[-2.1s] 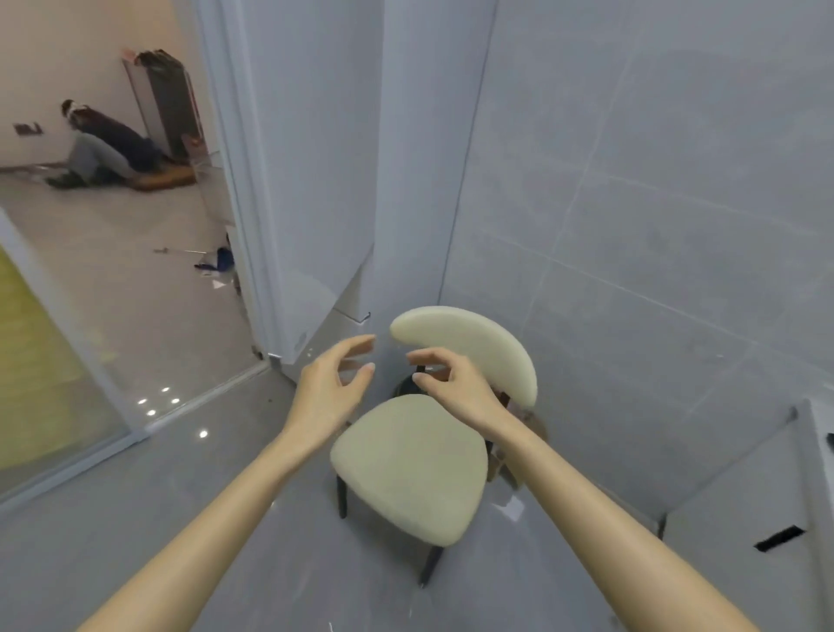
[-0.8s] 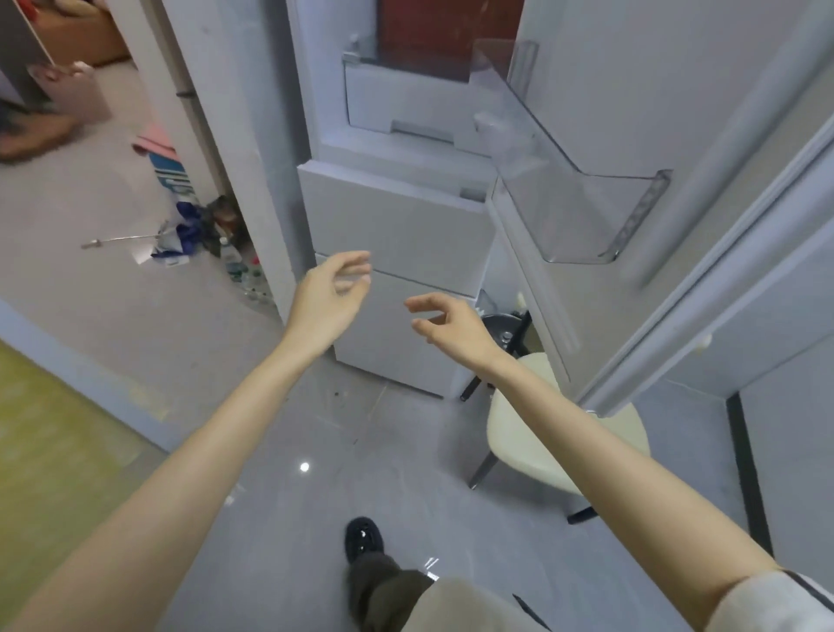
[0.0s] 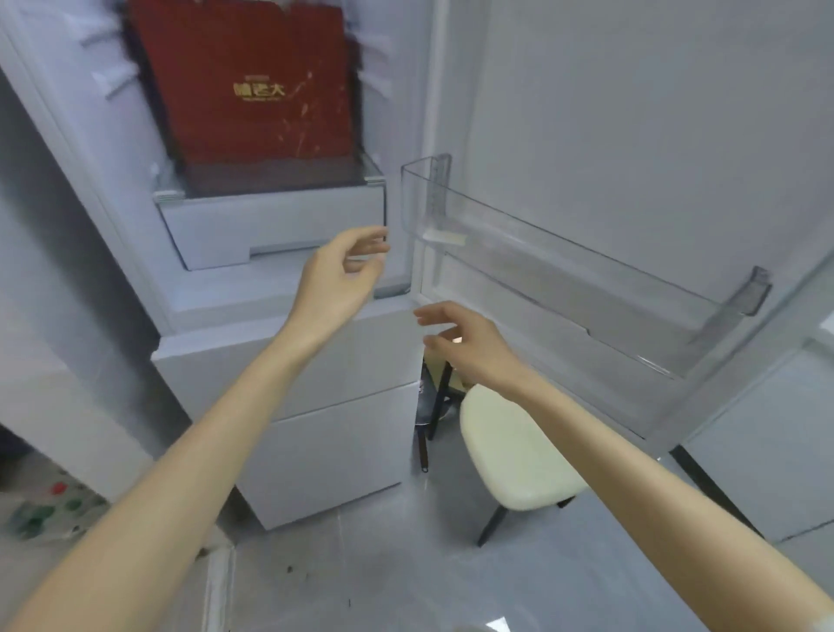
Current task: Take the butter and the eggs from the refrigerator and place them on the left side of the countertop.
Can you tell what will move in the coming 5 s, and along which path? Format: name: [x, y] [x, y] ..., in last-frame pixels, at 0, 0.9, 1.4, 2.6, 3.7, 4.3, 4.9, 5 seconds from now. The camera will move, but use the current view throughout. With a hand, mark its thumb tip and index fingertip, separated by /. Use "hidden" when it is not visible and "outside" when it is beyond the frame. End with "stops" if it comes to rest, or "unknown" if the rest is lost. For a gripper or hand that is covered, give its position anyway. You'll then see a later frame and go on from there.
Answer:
left hand: [379, 256]/[389, 229] outside outside unknown
right hand: [426, 335]/[414, 310] outside outside unknown

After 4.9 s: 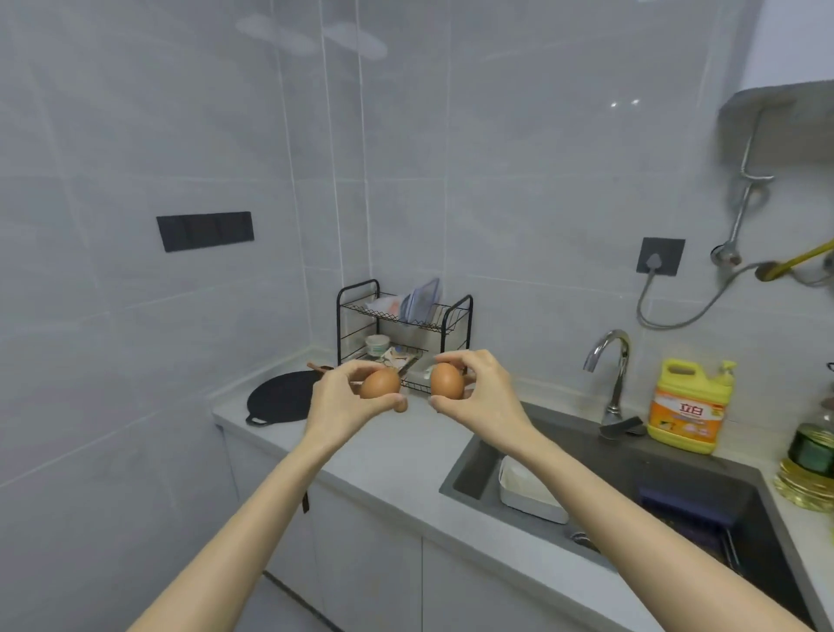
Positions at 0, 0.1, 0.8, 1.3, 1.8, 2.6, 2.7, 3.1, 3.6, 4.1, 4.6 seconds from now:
brown egg: [380, 384] [376, 384] [350, 405] stops
brown egg: [447, 381] [438, 372] [389, 399] [370, 415] stops
left hand: [409, 400]/[391, 369] [403, 396]/[387, 370] [358, 405]/[352, 393] [356, 413]/[354, 403] [357, 413]/[356, 404] [331, 390]/[330, 383] [325, 389]/[328, 382] [298, 390]/[300, 381] [155, 453]/[144, 441] outside unknown
right hand: [428, 400]/[432, 360] [423, 389]/[424, 354] [378, 402]/[388, 387] [360, 414]/[371, 405] [358, 416]/[368, 407] [357, 396]/[357, 389] [356, 397]/[352, 390] [340, 396]/[332, 389] [237, 449]/[222, 443] outside unknown

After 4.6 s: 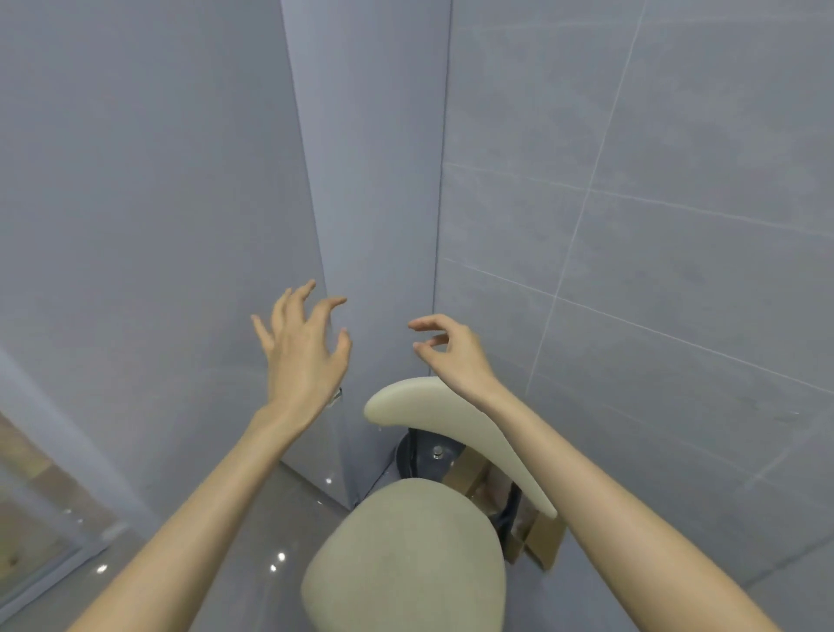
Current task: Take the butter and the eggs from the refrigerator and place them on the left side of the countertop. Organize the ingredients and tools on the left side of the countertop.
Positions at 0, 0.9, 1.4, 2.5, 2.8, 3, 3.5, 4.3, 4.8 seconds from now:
white refrigerator door: [156, 248] [97, 236] [58, 197] [214, 155] [213, 152] [214, 155] [214, 155] hidden hidden
left hand: [341, 330]/[341, 301] [233, 336]/[241, 294] [167, 313]/[179, 268] [218, 246]/[219, 204] [219, 249]/[222, 205] [211, 254]/[222, 218] [212, 252]/[235, 239] outside outside
right hand: [417, 346]/[409, 328] [304, 296]/[297, 268] [235, 291]/[227, 253] [252, 259]/[249, 227] [244, 264]/[245, 230] [227, 264]/[237, 241] [200, 300]/[217, 279] outside unknown

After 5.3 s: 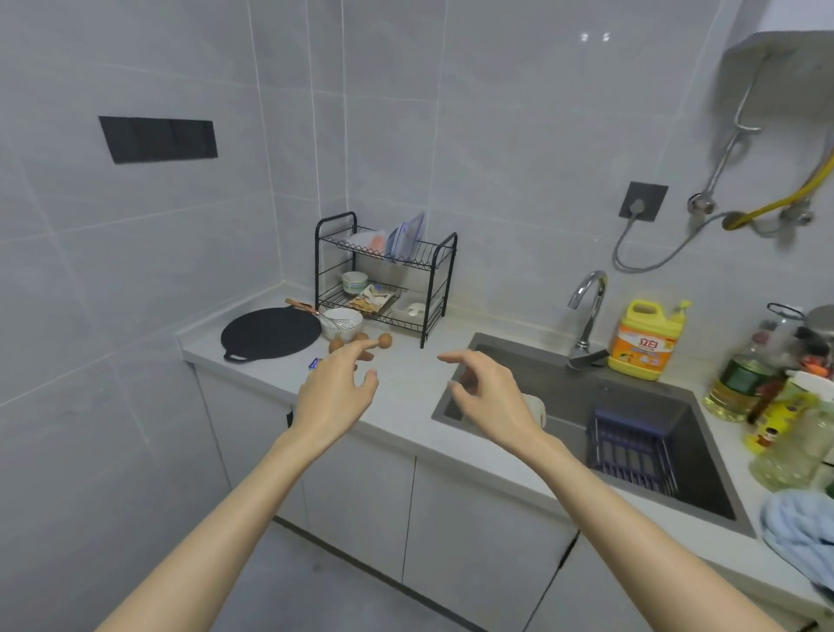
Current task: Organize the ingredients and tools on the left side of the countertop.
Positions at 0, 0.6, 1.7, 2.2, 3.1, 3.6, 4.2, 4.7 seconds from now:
coconut-print packets: [371, 300] [371, 300] [367, 294] [371, 306] [367, 288] [384, 327] [390, 362] [390, 360]
left hand: [372, 371]/[380, 343] [349, 301]/[350, 286] [346, 288]/[350, 286] [362, 297]/[356, 301] [358, 278]/[363, 269] [373, 319]/[384, 310] [376, 348]/[390, 343] [373, 303]/[384, 295]
right hand: [454, 381]/[440, 356] [400, 300]/[392, 288] [363, 298]/[372, 286] [366, 303]/[377, 292] [362, 288]/[375, 275] [375, 324]/[387, 311] [394, 356]/[405, 348] [398, 301]/[402, 295]

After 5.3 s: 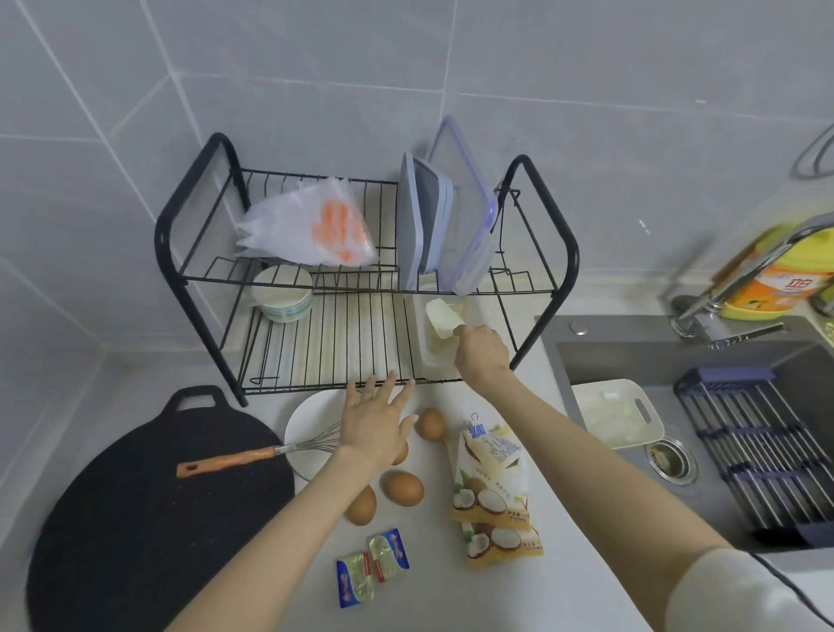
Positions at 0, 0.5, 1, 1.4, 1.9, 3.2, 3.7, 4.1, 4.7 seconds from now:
pale green spatula: [447, 321] [447, 332] [515, 432] [547, 455] stops
clear plastic piping bags with orange print: [310, 227] [310, 227] [310, 227] [310, 227] [310, 227] [293, 224] [271, 205] [290, 211] [505, 494]
left hand: [412, 409]/[409, 373] [410, 420]/[408, 375] [428, 414]/[421, 373] [436, 422]/[436, 381] [428, 412]/[425, 369] [193, 270]/[182, 197] [190, 261]/[184, 188] [225, 247]/[179, 138] [477, 476]/[481, 430]
right hand: [476, 349]/[463, 332] [499, 378]/[475, 355] [562, 482]/[548, 452] [580, 510]/[563, 482] [556, 469]/[549, 439] [326, 222]/[340, 182] [294, 187]/[312, 197] [346, 209]/[343, 202] [534, 470]/[544, 474]

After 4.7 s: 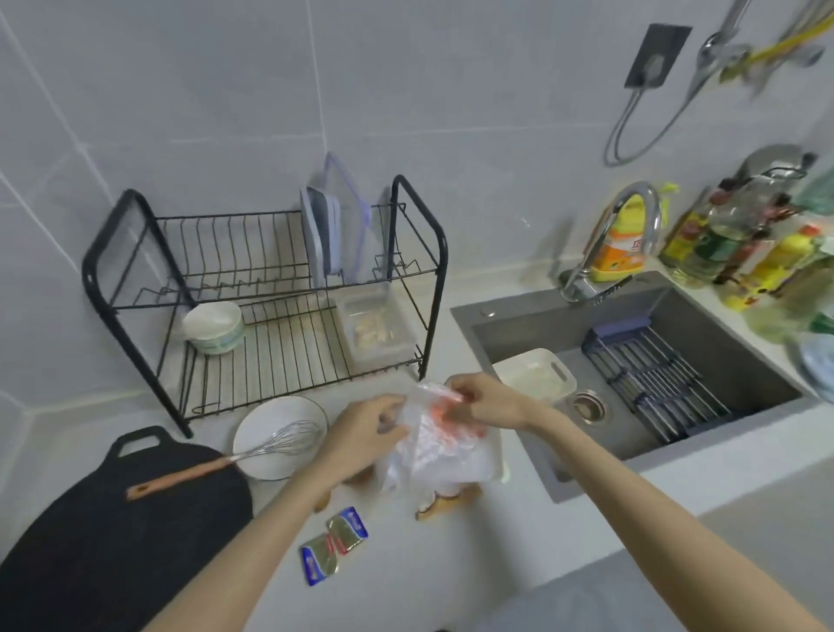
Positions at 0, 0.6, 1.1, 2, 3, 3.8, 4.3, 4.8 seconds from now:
clear plastic piping bags with orange print: [437, 443] [503, 490] [515, 472] stops
blue and gold butter packets: [334, 545] [334, 545] [334, 545] [334, 545] [334, 545] [334, 545] [333, 551] [284, 626]
left hand: [408, 430]/[407, 395] [456, 457]/[461, 443] [335, 497]/[341, 473] outside/[167, 628] [265, 506]/[256, 471] [275, 525]/[264, 494] [320, 583]/[317, 531] outside/[270, 590]
right hand: [452, 414]/[459, 413] [506, 438]/[486, 424] [412, 464]/[387, 464] [248, 625]/[224, 559] [322, 460]/[339, 418] [342, 470]/[340, 460] [346, 553]/[341, 523] outside/[303, 589]

